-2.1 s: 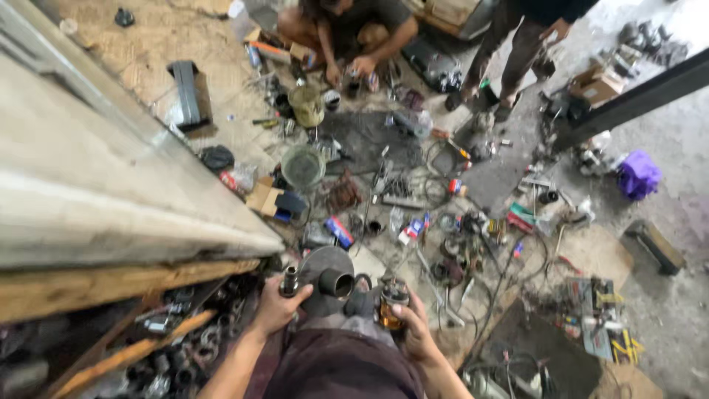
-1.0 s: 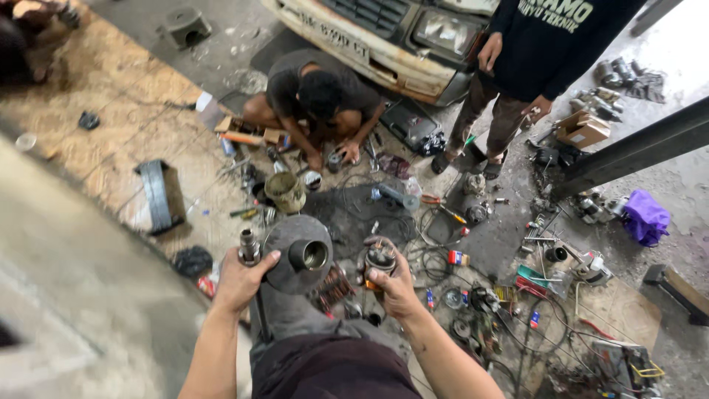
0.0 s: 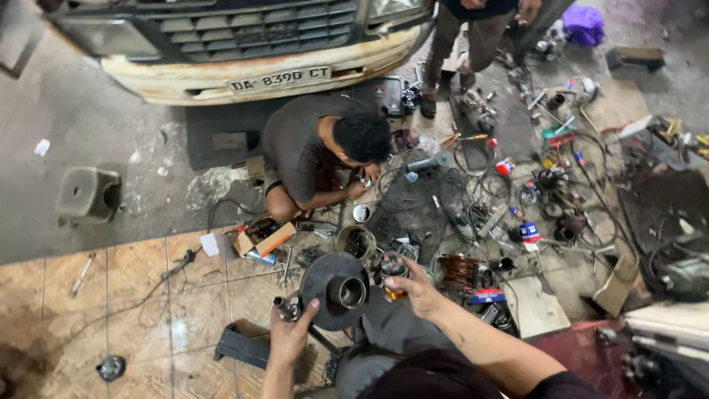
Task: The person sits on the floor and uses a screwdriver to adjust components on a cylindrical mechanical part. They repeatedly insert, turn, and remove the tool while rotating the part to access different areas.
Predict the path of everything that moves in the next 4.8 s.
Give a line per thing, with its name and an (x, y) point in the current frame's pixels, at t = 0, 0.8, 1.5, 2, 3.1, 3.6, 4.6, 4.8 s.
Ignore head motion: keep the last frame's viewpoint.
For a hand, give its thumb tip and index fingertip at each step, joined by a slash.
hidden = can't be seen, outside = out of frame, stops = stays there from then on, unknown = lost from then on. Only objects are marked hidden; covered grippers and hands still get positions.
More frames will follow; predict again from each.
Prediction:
round metal disc with hollow hub: (336, 292) (291, 273) (321, 287) (326, 279) (326, 290) (337, 266) (340, 272) (340, 272)
long socket wrench: (289, 310) (260, 266) (296, 292) (317, 285) (320, 284) (334, 248) (286, 238) (268, 256)
cylindrical solenoid with copper coil: (393, 278) (316, 288) (334, 306) (339, 290) (338, 293) (347, 274) (369, 263) (382, 258)
yellow plastic bucket: (356, 243) (356, 243) (356, 243) (356, 243) (356, 243) (356, 243) (367, 245) (382, 237)
left hand: (317, 299)/(310, 289) (284, 257)/(274, 255) (319, 281)/(320, 270) (333, 277)/(338, 269) (321, 288)/(321, 279) (338, 257)/(328, 249) (320, 248)/(305, 237) (310, 262)/(295, 258)
right hand: (387, 279)/(380, 256) (307, 279)/(312, 266) (324, 301)/(327, 297) (329, 284)/(330, 284) (328, 285)/(331, 284) (340, 265)/(345, 262) (362, 254)/(371, 247) (377, 250)/(386, 244)

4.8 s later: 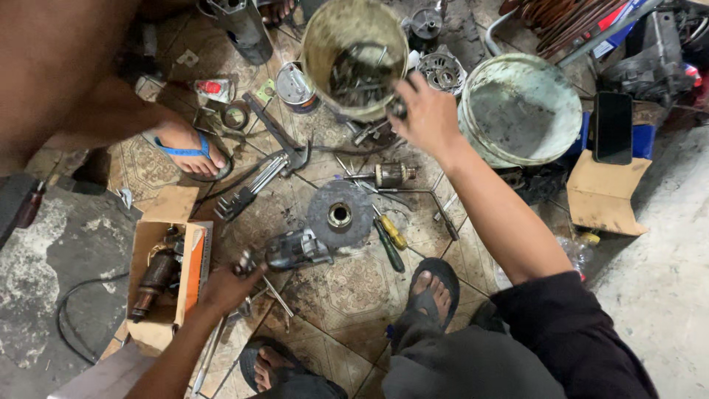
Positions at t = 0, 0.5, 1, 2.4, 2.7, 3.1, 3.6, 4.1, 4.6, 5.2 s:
long socket wrench: (230, 301) (254, 302) outside stops
cylindrical solenoid with copper coil: (398, 107) (402, 93) (367, 200) (307, 269) (327, 261) (320, 249) (319, 248) (310, 251) (331, 246) (332, 241)
black solenoid cap: hidden hidden hidden (326, 354) (348, 339) (351, 279) (361, 281) (384, 264) (388, 252) (384, 262)
yellow plastic bucket: (354, 58) (375, 48) (367, 55) stops
left hand: (281, 258)/(251, 275) (265, 295)/(257, 291) (304, 243)/(286, 225) (324, 255)/(268, 225) (346, 263)/(302, 226) (341, 268)/(292, 223) (342, 265)/(308, 202) (341, 276)/(316, 221) (351, 253)/(330, 211) (360, 257)/(322, 204)
right hand: (372, 104)/(379, 66) (362, 87)/(394, 39) (338, 198)/(337, 146) outside/(151, 238) (271, 392)/(236, 299) (300, 317)/(278, 241) (301, 306)/(281, 237) (324, 288)/(315, 223) (350, 280)/(345, 226) (342, 294)/(330, 232)

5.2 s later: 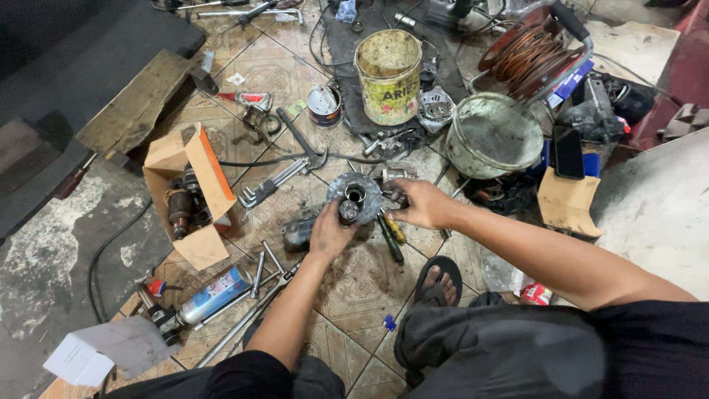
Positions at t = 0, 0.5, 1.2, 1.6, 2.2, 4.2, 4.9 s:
black solenoid cap: (395, 197) (395, 191) (301, 188) (295, 181) (285, 187) (302, 190) (286, 195)
left hand: (372, 214)/(346, 174) (354, 175)/(327, 161) (314, 160)/(306, 151) (305, 152)/(297, 144) (296, 164)/(290, 155) (313, 177)/(307, 164) (303, 176)/(297, 164)
right hand: (364, 219)/(357, 177) (351, 209)/(346, 161) unknown

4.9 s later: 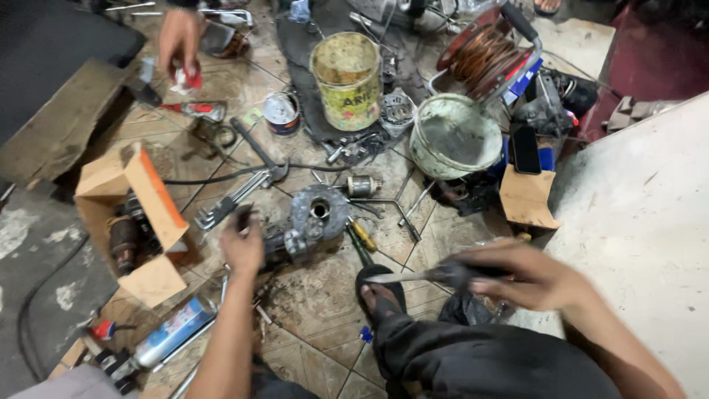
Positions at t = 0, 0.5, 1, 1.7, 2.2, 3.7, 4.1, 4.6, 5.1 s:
black solenoid cap: (243, 218) (218, 191) hidden hidden hidden hidden hidden hidden hidden
dark-handled soldering iron: (456, 274) (413, 254) (411, 249) (415, 232) (418, 225) (385, 212) (394, 229) (399, 230) (383, 243)
small red solder spool: (189, 79) hidden hidden (275, 318) hidden (297, 320) stops
left hand: (260, 197)/(252, 184) (235, 176)/(224, 183) (224, 163)/(213, 150) (293, 324)/(298, 314) (330, 290)/(320, 272) (254, 375)/(233, 363) (329, 297)/(316, 294) (355, 244)/(353, 248) (331, 289)/(334, 282)
right hand: (475, 287)/(450, 258) (416, 264)/(407, 256) (414, 257)/(407, 250) (412, 234)/(401, 227) (420, 229)/(410, 225) (389, 220)/(381, 212) (394, 239)/(393, 219) (400, 241)/(396, 228) (383, 250)/(380, 234)

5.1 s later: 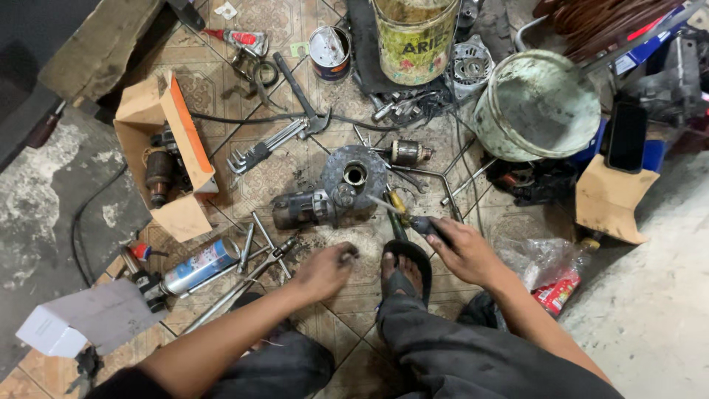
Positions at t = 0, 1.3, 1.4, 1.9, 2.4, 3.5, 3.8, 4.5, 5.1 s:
dark-handled soldering iron: (421, 225) (406, 225) stops
thin piece of solder wire: hidden (320, 212) (324, 211) (335, 214) (340, 216) (345, 220) (345, 220) hidden hidden
left hand: (354, 262)/(359, 253) (313, 219)/(306, 219) (318, 225)/(312, 221) (330, 237)/(326, 228) (328, 243)/(331, 231) (331, 258)/(337, 239) (334, 255)/(338, 241) (324, 206)/(324, 151) (349, 207)/(348, 170)
right hand: (419, 234)/(419, 213) (411, 235)/(412, 214) (410, 234)/(412, 214) (408, 230)/(407, 212) (403, 227)/(403, 212) (405, 227)/(404, 206) (406, 227)/(405, 207) (401, 222)/(402, 197) (404, 230)/(405, 205)

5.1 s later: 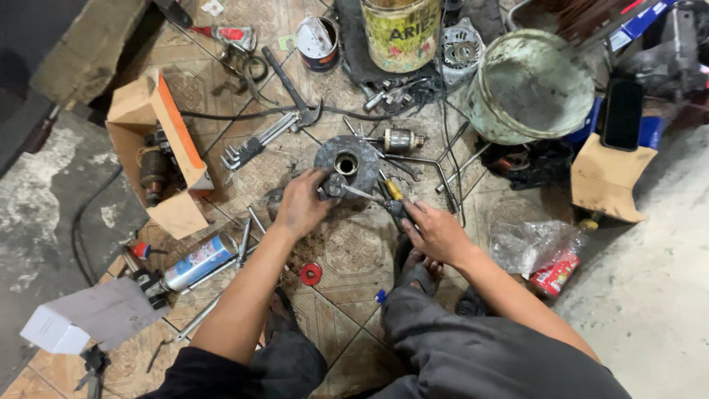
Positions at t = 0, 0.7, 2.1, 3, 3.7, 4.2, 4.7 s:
cylindrical solenoid with copper coil: (333, 186) (332, 185) (332, 185) (324, 186) (313, 186) (317, 183) (318, 186)
dark-handled soldering iron: (397, 208) (396, 210) (391, 215) (392, 208) (385, 196) stops
right hand: (394, 218)/(395, 193) (392, 218)/(394, 192) (387, 223)/(389, 195) (389, 218)/(390, 190) (371, 206)/(373, 180) (379, 205)/(380, 178) (385, 205)/(386, 177)

